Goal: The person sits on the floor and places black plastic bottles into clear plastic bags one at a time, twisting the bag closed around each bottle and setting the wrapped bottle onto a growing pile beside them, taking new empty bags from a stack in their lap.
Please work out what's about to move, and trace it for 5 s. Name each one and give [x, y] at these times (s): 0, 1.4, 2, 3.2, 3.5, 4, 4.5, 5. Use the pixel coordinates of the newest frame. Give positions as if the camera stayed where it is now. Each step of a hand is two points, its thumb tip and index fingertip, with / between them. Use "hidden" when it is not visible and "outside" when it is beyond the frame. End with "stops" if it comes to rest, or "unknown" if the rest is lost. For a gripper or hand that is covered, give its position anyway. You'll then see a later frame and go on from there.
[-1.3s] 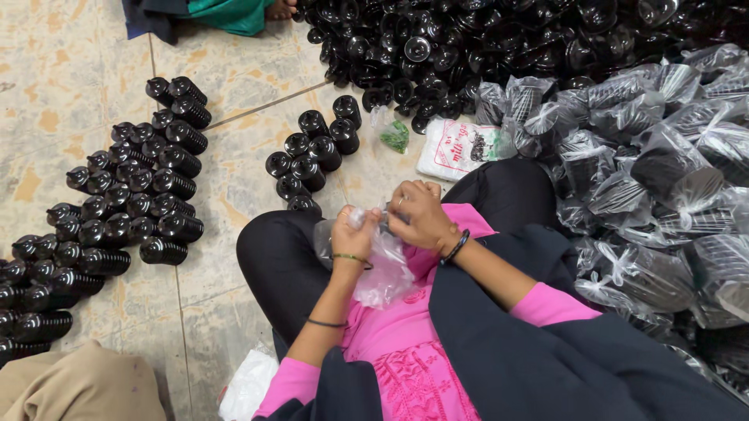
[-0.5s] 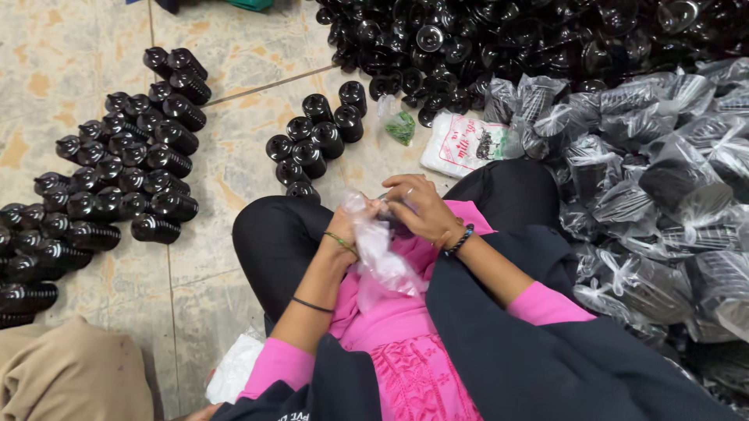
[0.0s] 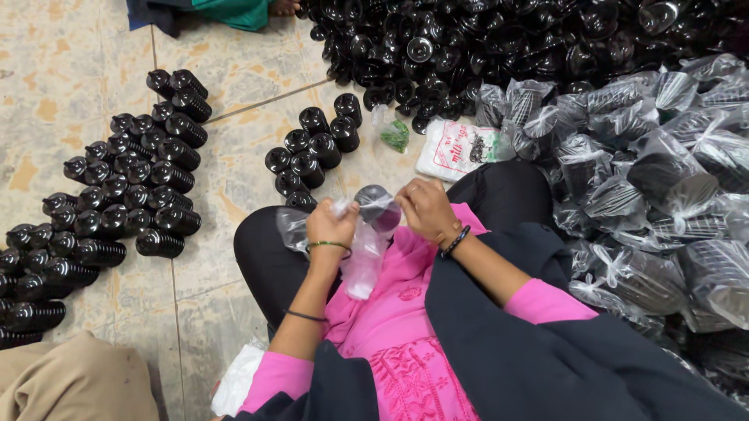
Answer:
black ribbed plastic bottle: [377, 208] [381, 239] [379, 211] hidden hidden hidden hidden hidden
black ribbed plastic bottle: [344, 133] [344, 133] [344, 133] [342, 135] [362, 162] [372, 172] [382, 184] [394, 197]
bunch of clear plastic bags: [355, 255] [317, 226] [369, 262] [362, 224] [363, 226] [362, 218] [378, 249] [358, 285]
clear plastic bag: [377, 208] [380, 234] [379, 210] hidden hidden hidden hidden hidden
clear plastic bag: hidden hidden hidden hidden hidden hidden [383, 229] [389, 267]
left hand: [354, 205]/[345, 212] [369, 222]/[372, 216] [367, 208]/[362, 213] [343, 184]/[345, 184] [349, 182]/[351, 186] [375, 177]/[370, 187] [362, 192]/[374, 200] [363, 231]/[356, 246]
right hand: [399, 198]/[401, 199] [381, 219]/[383, 216] [387, 217]/[388, 210] [351, 144]/[341, 118] [362, 164]/[352, 151] [387, 184]/[384, 179] [382, 186]/[382, 192] [414, 238]/[411, 236]

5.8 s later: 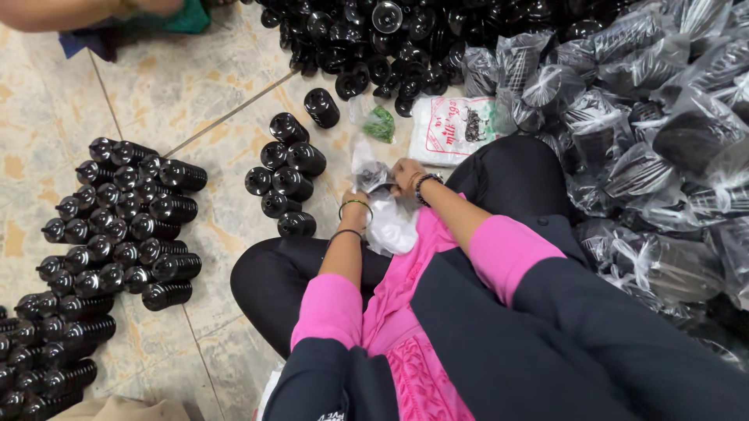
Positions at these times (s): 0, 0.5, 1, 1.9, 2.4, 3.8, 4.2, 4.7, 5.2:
black ribbed plastic bottle: [373, 179] [380, 197] [370, 199] [409, 256] [397, 263] [387, 228] [391, 243] [399, 243] [408, 243]
bunch of clear plastic bags: [389, 229] [377, 263] [355, 248] [380, 293] [386, 295] [383, 275] [387, 278] [378, 280] [372, 274]
clear plastic bag: [371, 174] [379, 196] [374, 197] [401, 248] [395, 257] [386, 220] [388, 234] [397, 235] [405, 236]
left hand: [366, 178]/[366, 181] [346, 183]/[355, 176] [351, 187]/[352, 194] [387, 232]/[378, 235] [377, 235]/[372, 237] [368, 216]/[363, 222] [384, 212]/[380, 214] [386, 223]/[379, 224] [383, 230]/[385, 223]
right hand: [384, 167]/[383, 171] [378, 180]/[375, 172] [403, 190]/[405, 188] [392, 238]/[390, 232] [386, 243]/[389, 238] [407, 206]/[413, 207] [397, 227]/[396, 223] [394, 220]/[391, 216] [395, 219]/[397, 218]

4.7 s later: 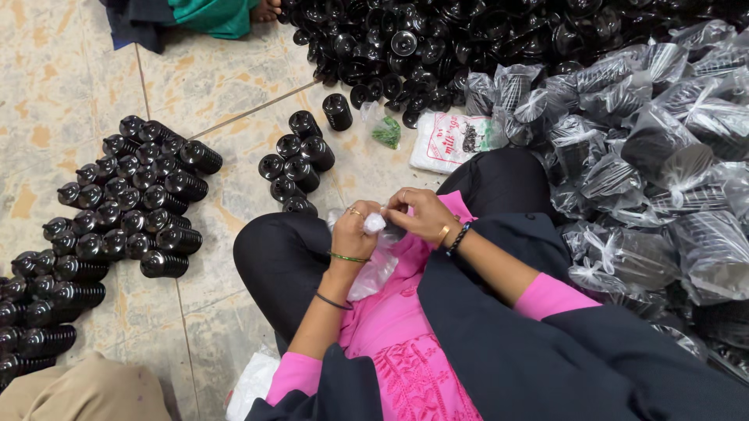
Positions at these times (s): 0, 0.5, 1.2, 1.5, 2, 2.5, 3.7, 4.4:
black ribbed plastic bottle: [392, 229] [400, 232] [390, 226] [390, 216] [392, 227] [407, 213] hidden hidden
bunch of clear plastic bags: [369, 267] [363, 261] [373, 266] [378, 265] [379, 265] [377, 260] [293, 220] [316, 206]
clear plastic bag: [391, 227] [398, 230] [388, 224] [388, 215] [389, 224] [408, 210] hidden hidden
left hand: [382, 214]/[376, 214] [379, 222]/[381, 214] [373, 216]/[370, 217] [376, 211]/[373, 212] [374, 211]/[373, 210] [389, 211]/[382, 213] [308, 219]/[313, 201] [274, 163]/[288, 149]
right hand: [389, 213]/[387, 210] [390, 213]/[393, 213] [394, 213]/[394, 208] [390, 217]/[396, 214] [385, 222]/[388, 209] [429, 192]/[432, 190] [333, 170]/[314, 143] [342, 205]/[338, 164]

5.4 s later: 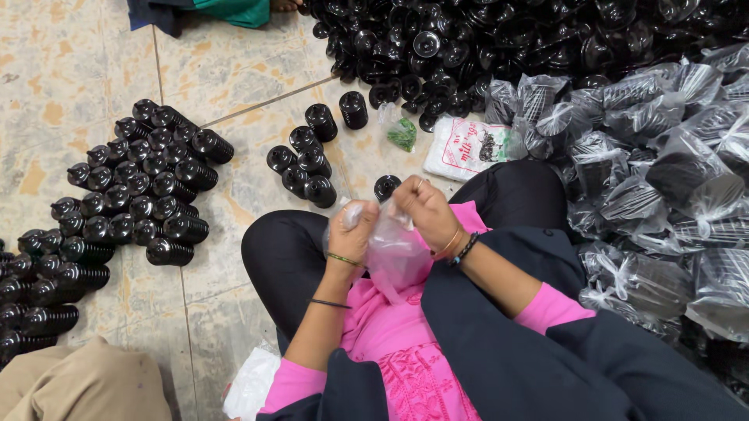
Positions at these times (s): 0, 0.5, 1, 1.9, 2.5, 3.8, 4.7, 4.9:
black ribbed plastic bottle: [387, 188] [387, 188] [386, 196] [389, 221] [402, 237] [394, 222] [393, 225] [403, 236]
bunch of clear plastic bags: [384, 251] [361, 307] [389, 233] [355, 247] [383, 263] [388, 266] [378, 263] [345, 222]
clear plastic bag: [394, 234] [394, 273] [386, 198] [386, 218] [398, 231] [392, 218] [390, 221] [400, 235]
left hand: [371, 204]/[377, 211] [365, 248]/[363, 264] [376, 185]/[370, 189] [361, 189]/[362, 192] [388, 207]/[383, 211] [379, 207]/[375, 209] [384, 209]/[387, 201] [390, 214]/[385, 209]
right hand: [400, 194]/[398, 200] [423, 238]/[420, 239] [382, 174]/[390, 188] [410, 178]/[406, 178] [399, 198]/[404, 198] [396, 215]/[396, 208] [397, 213]/[395, 207] [402, 207]/[400, 201]

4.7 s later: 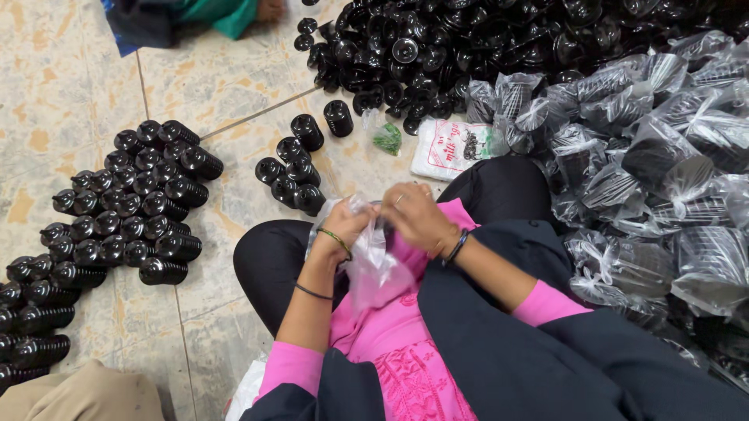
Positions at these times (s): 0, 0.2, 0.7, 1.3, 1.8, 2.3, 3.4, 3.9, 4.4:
black ribbed plastic bottle: [384, 227] [395, 237] [386, 234] [391, 223] [388, 205] hidden hidden hidden hidden
bunch of clear plastic bags: [372, 267] [337, 227] [362, 257] [374, 259] [371, 251] [281, 244] [344, 229] [360, 249] [378, 255]
clear plastic bag: [382, 223] [392, 236] [384, 231] [389, 221] [388, 205] hidden hidden hidden hidden
left hand: [375, 212]/[378, 204] [381, 217]/[375, 212] [377, 219]/[373, 221] [372, 214]/[369, 213] [369, 209]/[363, 215] [275, 208]/[263, 206] [341, 162]/[345, 156] [343, 201]/[339, 205] [363, 207]/[356, 204]
right hand: [387, 215]/[385, 209] [392, 209]/[390, 203] [388, 225]/[387, 219] [387, 215]/[386, 208] [404, 192]/[404, 189] [706, 133]/[715, 131] [374, 172]/[381, 158] [382, 186]/[378, 179] [384, 197]/[381, 202]

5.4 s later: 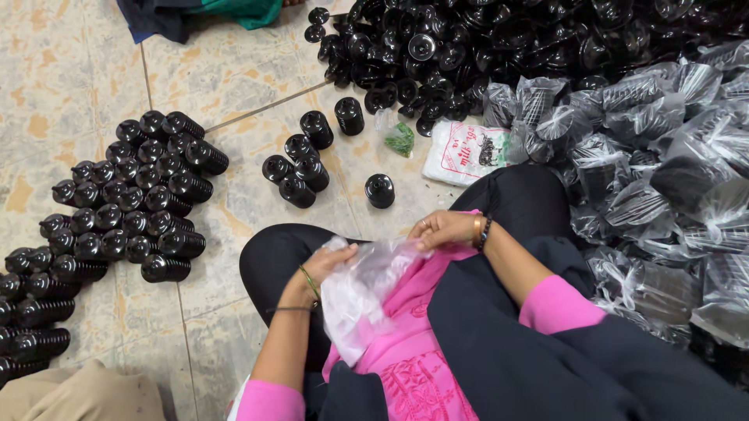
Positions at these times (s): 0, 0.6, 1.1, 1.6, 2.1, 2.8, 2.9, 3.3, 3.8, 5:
black ribbed plastic bottle: [379, 191] [380, 195] [364, 191] [386, 179] [407, 225] [398, 241] [402, 243] [394, 225] [387, 215] [391, 237]
bunch of clear plastic bags: [353, 302] [382, 233] [387, 233] [379, 235] [379, 274] [376, 278] [376, 276] [392, 279] [372, 265] [363, 254]
clear plastic bag: [383, 269] [380, 194] [363, 192] [385, 186] [401, 221] [393, 236] [397, 238] [391, 220] [385, 210] [389, 232]
left hand: [355, 248]/[357, 254] [366, 202]/[360, 199] [365, 157]/[370, 161] [357, 182]/[365, 190] [393, 213]/[381, 214] [385, 216]/[380, 217] [381, 218]/[378, 212] [380, 208]/[378, 211] [363, 205]/[353, 210] [389, 223]/[382, 221]
right hand: [416, 248]/[404, 246] [386, 187]/[390, 188] [374, 163]/[377, 171] [404, 199]/[409, 193] [398, 199]/[391, 197] [392, 221]/[389, 220] [392, 214]/[393, 216] [395, 214]/[396, 199] [407, 193]/[411, 197] [394, 228]/[397, 224]

